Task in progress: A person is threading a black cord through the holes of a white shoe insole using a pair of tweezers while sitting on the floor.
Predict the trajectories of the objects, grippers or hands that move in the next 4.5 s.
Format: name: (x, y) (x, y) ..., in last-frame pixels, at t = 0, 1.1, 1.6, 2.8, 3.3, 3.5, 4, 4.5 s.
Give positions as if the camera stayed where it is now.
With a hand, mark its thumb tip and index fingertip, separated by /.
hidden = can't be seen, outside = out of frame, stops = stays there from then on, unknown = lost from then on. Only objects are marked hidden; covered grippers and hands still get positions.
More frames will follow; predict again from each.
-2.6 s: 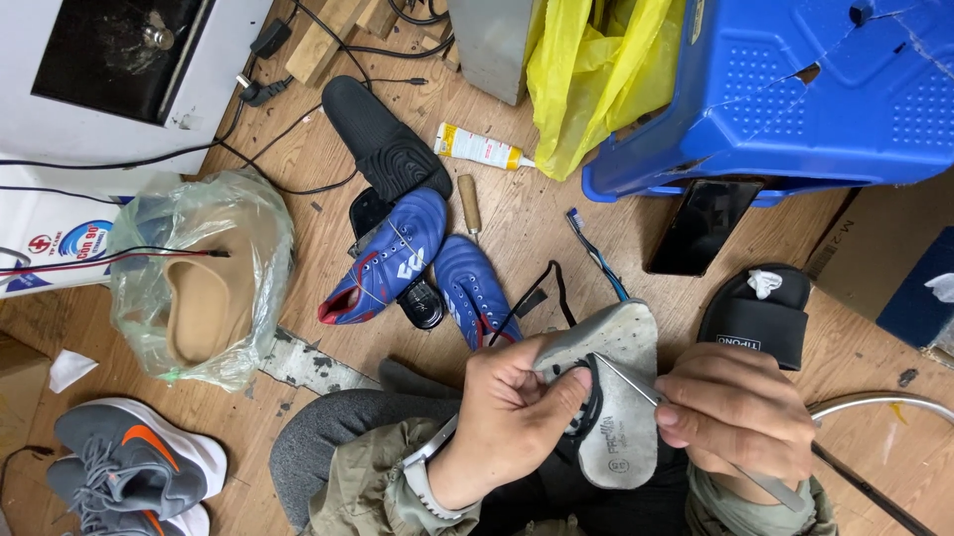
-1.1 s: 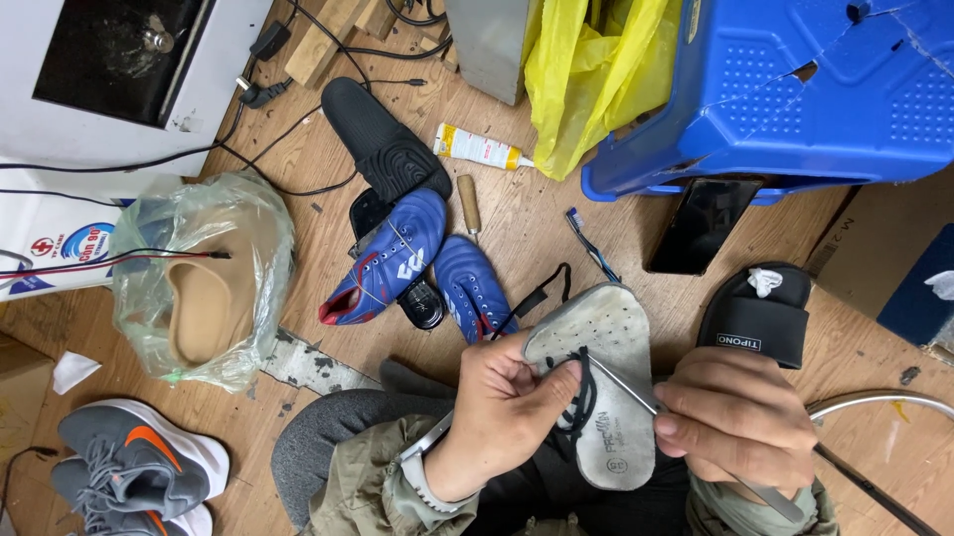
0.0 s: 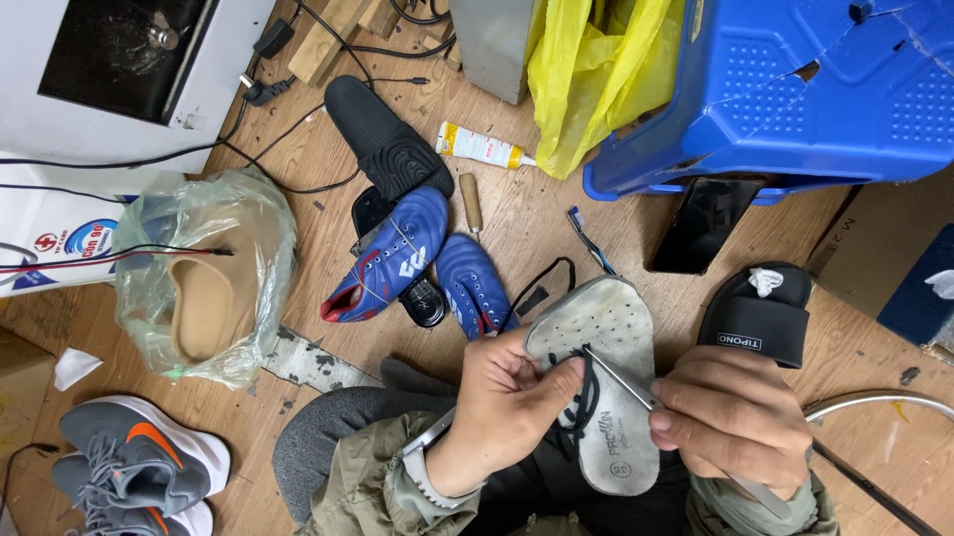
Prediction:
white shoe insole: (607, 381) (611, 391) (607, 388) (610, 385) (572, 315) (580, 320) (577, 390) (615, 521)
metal tweezers: (684, 430) (698, 428) (693, 419) (693, 429) (725, 415) (664, 410) (709, 500) outside
black cord: (586, 392) (588, 398) (586, 392) (588, 391) (577, 343) (581, 344) (592, 420) outside
left hand: (581, 372)/(586, 361) (583, 377)/(590, 370) (584, 376)/(595, 354) (588, 372)/(589, 366) (562, 339)/(554, 308) (563, 344)/(557, 333) (579, 419)/(550, 394) outside/(599, 521)
right hand: (649, 429)/(664, 427) (661, 438)/(666, 418) (651, 415)/(659, 404) (655, 421)/(669, 419) (695, 407)/(701, 392) (660, 416)/(661, 401) (719, 527)/(709, 493) outside

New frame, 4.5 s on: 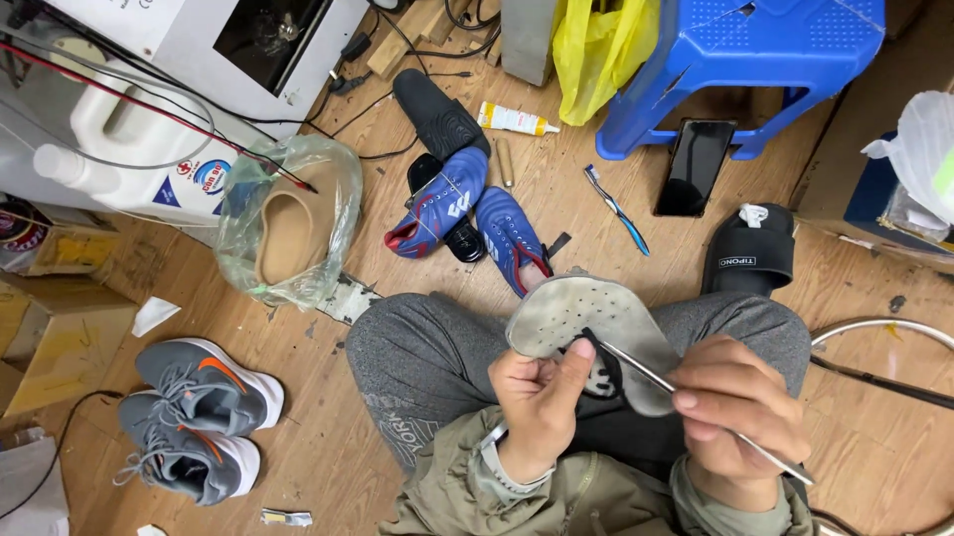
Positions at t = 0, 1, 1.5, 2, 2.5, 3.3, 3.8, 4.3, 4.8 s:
white shoe insole: (593, 335) (616, 391) (614, 392) (619, 397) (616, 392) (613, 388) (608, 385) (612, 388) (572, 303)
metal tweezers: (698, 406) (697, 437) (696, 437) (695, 433) (691, 437) (689, 431) (684, 430) (685, 425) (707, 398)
black cord: (605, 369) (602, 410) (602, 411) (604, 410) (601, 407) (599, 403) (594, 400) (598, 399) (578, 326)
left hand: (583, 352)/(582, 338) (588, 388)/(596, 367) (589, 387)/(596, 378) (592, 385)/(598, 376) (589, 381)/(595, 371) (588, 379)/(593, 366) (583, 373)/(590, 362) (588, 376)/(594, 364) (552, 317)/(538, 286)
right hand: (681, 423)/(675, 401) (671, 458)/(663, 431) (674, 460)/(661, 431) (667, 450)/(660, 424) (664, 454)/(658, 430) (663, 448)/(658, 426) (657, 448)/(654, 425) (660, 437)/(656, 417) (695, 401)/(695, 382)

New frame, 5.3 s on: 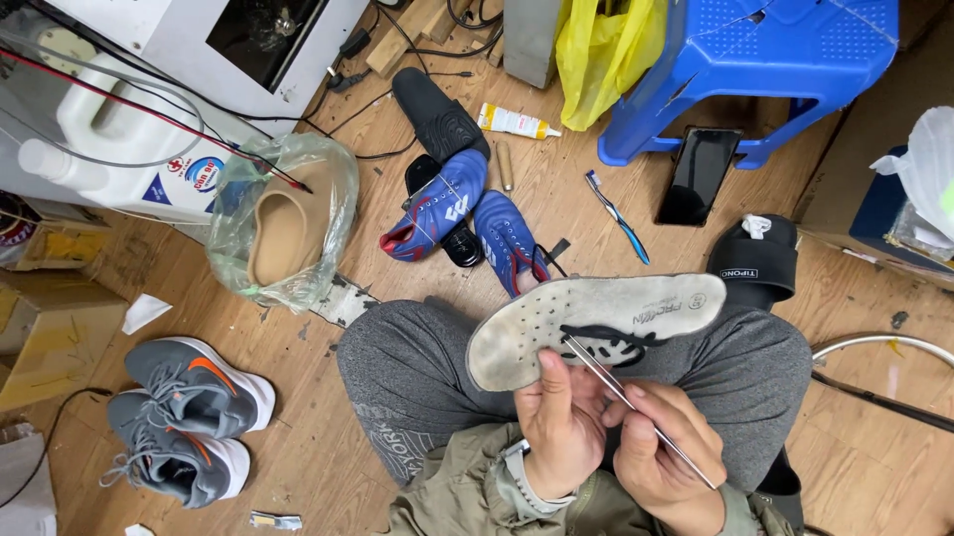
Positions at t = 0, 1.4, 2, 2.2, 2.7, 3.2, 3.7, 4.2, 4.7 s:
white shoe insole: (592, 322) (606, 332) (606, 334) (604, 336) (608, 336) (608, 336) (616, 334) (598, 337) (611, 334)
black cord: (608, 339) (613, 351) (612, 352) (611, 353) (614, 352) (613, 353) (617, 352) (606, 355) (620, 355)
left hand: (541, 354)/(568, 384) (545, 362)/(576, 390) (545, 365)/(577, 391) (543, 365)/(575, 391) (543, 367)/(577, 393) (544, 368)/(580, 396) (546, 369)/(582, 396) (555, 363)/(596, 392) (559, 370)/(603, 400)

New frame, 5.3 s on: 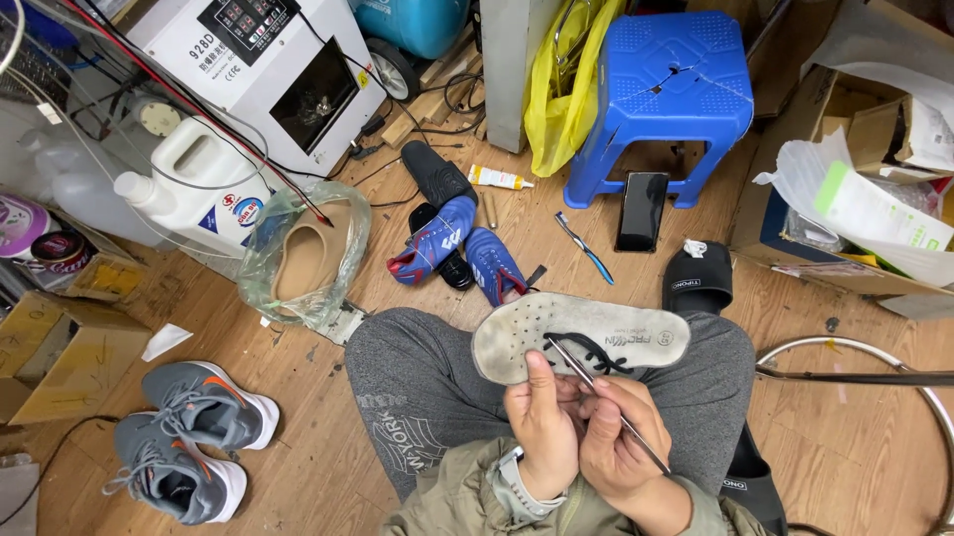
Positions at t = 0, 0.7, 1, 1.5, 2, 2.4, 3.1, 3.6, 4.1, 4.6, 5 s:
white shoe insole: (580, 333) (565, 324) (561, 316) (566, 316) (565, 320) (570, 319) (567, 317) (568, 315) (567, 320) (573, 316) (552, 308)
metal tweezers: (608, 406) (605, 400) (601, 387) (601, 381) (596, 384) (599, 380) (597, 380) (592, 376) (592, 376) (591, 372) (622, 394)
black cord: (587, 350) (575, 334) (572, 327) (574, 329) (572, 330) (574, 331) (569, 328) (569, 328) (569, 328) (571, 327) (556, 320)
left hand: (529, 363)/(572, 398) (521, 357)/(566, 382) (520, 352)/(555, 371) (526, 351)/(559, 370) (527, 353)/(557, 358) (531, 355)/(556, 363) (527, 353)/(556, 365) (528, 350)/(554, 355) (528, 353)/(554, 361) (532, 349)/(560, 357) (519, 332)/(541, 346)
right hand: (598, 398)/(597, 384) (602, 393)/(603, 379) (599, 386)/(600, 372) (598, 384)/(599, 368) (590, 386)/(590, 369) (590, 387)/(590, 370) (591, 392)/(593, 372) (595, 392)/(597, 372) (596, 393)/(599, 373) (599, 396)/(601, 372) (624, 408)/(627, 385)

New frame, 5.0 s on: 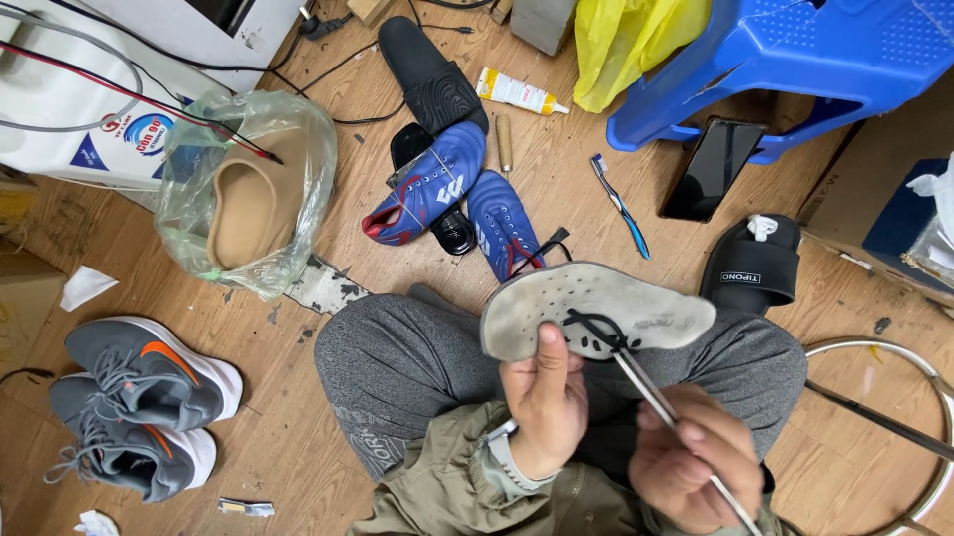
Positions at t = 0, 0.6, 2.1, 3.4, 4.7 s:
white shoe insole: (593, 308) (609, 389) (623, 413) stops
metal tweezers: (686, 441) (715, 442) (707, 454) (695, 443) (702, 447)
black cord: (599, 328) (598, 408) stops
left hand: (547, 337)/(574, 357) (577, 374)/(582, 389) (587, 379)/(589, 396) (586, 374)/(595, 384) (586, 372)/(595, 384)
right hand: (687, 461)/(692, 429) (697, 466)/(682, 436) (685, 484)/(676, 447) (671, 469)/(667, 439) (683, 473)/(676, 443)

